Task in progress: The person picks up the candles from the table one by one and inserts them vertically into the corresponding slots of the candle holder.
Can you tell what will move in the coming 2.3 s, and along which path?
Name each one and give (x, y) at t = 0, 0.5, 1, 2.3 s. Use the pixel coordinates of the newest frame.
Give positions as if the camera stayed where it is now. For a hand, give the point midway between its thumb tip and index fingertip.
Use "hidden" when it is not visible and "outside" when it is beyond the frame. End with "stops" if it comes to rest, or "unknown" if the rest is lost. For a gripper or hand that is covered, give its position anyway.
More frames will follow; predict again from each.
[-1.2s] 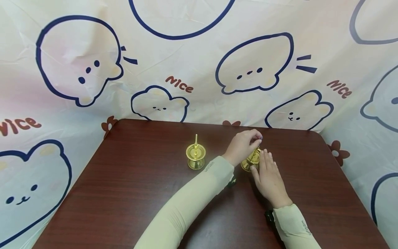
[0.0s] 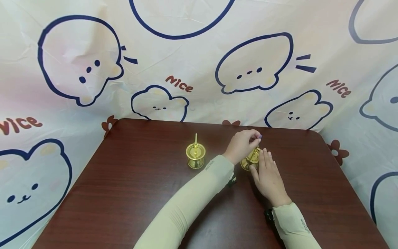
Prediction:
left hand: (257, 139) (257, 140) (255, 142) (236, 158)

